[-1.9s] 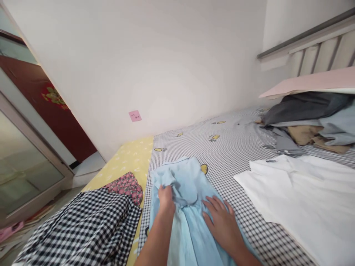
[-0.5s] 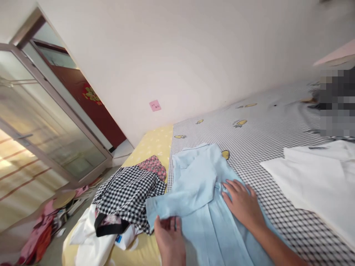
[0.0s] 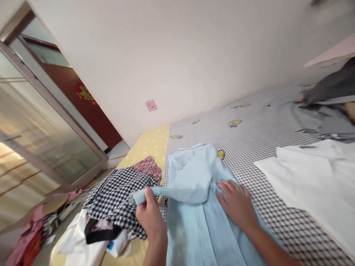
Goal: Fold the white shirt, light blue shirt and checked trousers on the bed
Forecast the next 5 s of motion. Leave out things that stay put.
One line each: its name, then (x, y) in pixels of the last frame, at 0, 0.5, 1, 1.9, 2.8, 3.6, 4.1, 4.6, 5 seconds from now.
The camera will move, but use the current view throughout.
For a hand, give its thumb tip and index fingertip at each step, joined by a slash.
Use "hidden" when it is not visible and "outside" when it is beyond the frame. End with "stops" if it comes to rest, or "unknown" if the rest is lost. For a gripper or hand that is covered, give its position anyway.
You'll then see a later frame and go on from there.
light blue shirt: (201, 201) (201, 192) (202, 190) outside (213, 238) (206, 201) stops
left hand: (148, 187)/(155, 199) (183, 163)/(185, 160) (203, 179)/(200, 172) outside outside (179, 199)/(178, 200) unknown
right hand: (222, 192)/(218, 184) (221, 192)/(217, 184) (220, 191)/(215, 183) outside outside (236, 184)/(234, 181) (239, 189)/(237, 193) (238, 189)/(235, 192) (238, 188)/(234, 188)

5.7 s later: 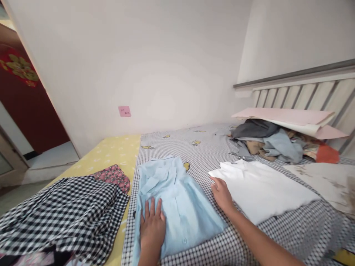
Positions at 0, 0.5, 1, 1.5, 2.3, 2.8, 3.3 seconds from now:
left hand: (157, 214)/(159, 200) (157, 215)/(160, 200) (143, 215)/(139, 199) (141, 210)/(140, 216) (157, 211)/(158, 200) (140, 241)/(146, 213) (135, 265)/(141, 235)
right hand: (211, 182)/(208, 177) (180, 201)/(179, 192) (181, 202)/(182, 189) (181, 202)/(182, 190) (180, 202)/(180, 192) (225, 222)/(211, 197) (234, 243)/(208, 223)

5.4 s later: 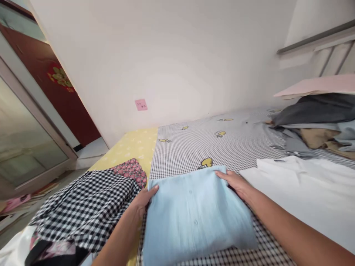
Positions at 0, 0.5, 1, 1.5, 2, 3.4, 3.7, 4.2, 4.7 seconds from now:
light blue shirt: (194, 214) (188, 209) (186, 204) (189, 206) (186, 208) (187, 210) (186, 210) (188, 212) (189, 214)
left hand: (161, 186)/(161, 189) (158, 182)/(153, 175) (194, 210)/(193, 197) (195, 211)/(194, 196) (200, 214)/(197, 198) (164, 213)/(163, 199) stops
right hand: (212, 172)/(212, 174) (233, 172)/(229, 171) unknown

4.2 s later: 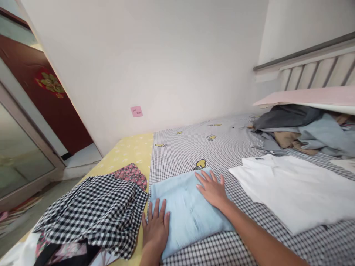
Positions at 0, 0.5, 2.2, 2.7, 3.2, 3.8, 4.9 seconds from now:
light blue shirt: (187, 209) (188, 211) (191, 189) (205, 210) (209, 217) (204, 218) (206, 218)
left hand: (166, 213)/(164, 201) (166, 212)/(164, 201) (151, 230)/(168, 220) unknown
right hand: (199, 186)/(196, 175) (200, 190)/(198, 181) (205, 189)/(197, 183) (244, 209)/(238, 206) (268, 212)/(266, 196) (220, 208)/(217, 196) (220, 207)/(217, 197)

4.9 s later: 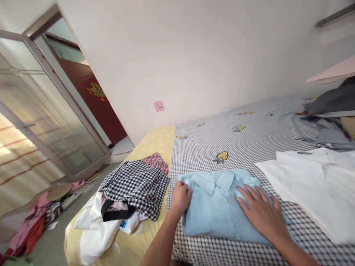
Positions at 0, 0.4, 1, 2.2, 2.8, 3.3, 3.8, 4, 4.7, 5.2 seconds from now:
left hand: (191, 191)/(190, 193) (206, 204)/(201, 202) (178, 199)/(181, 189) (190, 181)/(192, 189) (196, 189)/(199, 185) (197, 187)/(194, 182) (203, 191)/(200, 191) (185, 182)/(187, 181) (206, 205)/(205, 200) (211, 213)/(218, 203)

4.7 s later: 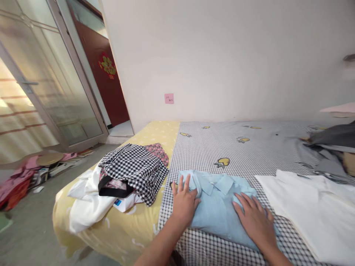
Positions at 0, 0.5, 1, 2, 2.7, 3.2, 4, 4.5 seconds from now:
left hand: (202, 201)/(202, 197) (208, 210)/(216, 202) (185, 180)/(185, 178) (175, 175)/(181, 171) (183, 193)/(188, 188) (178, 201)/(188, 201) (197, 194)/(200, 185) (199, 193)/(194, 182)
right hand: (235, 204)/(235, 195) (235, 203)/(235, 195) (235, 203)/(235, 195) (239, 204)/(236, 197) (194, 180)/(195, 181) (192, 181)/(194, 170) (195, 219)/(189, 207) (246, 210)/(240, 197)

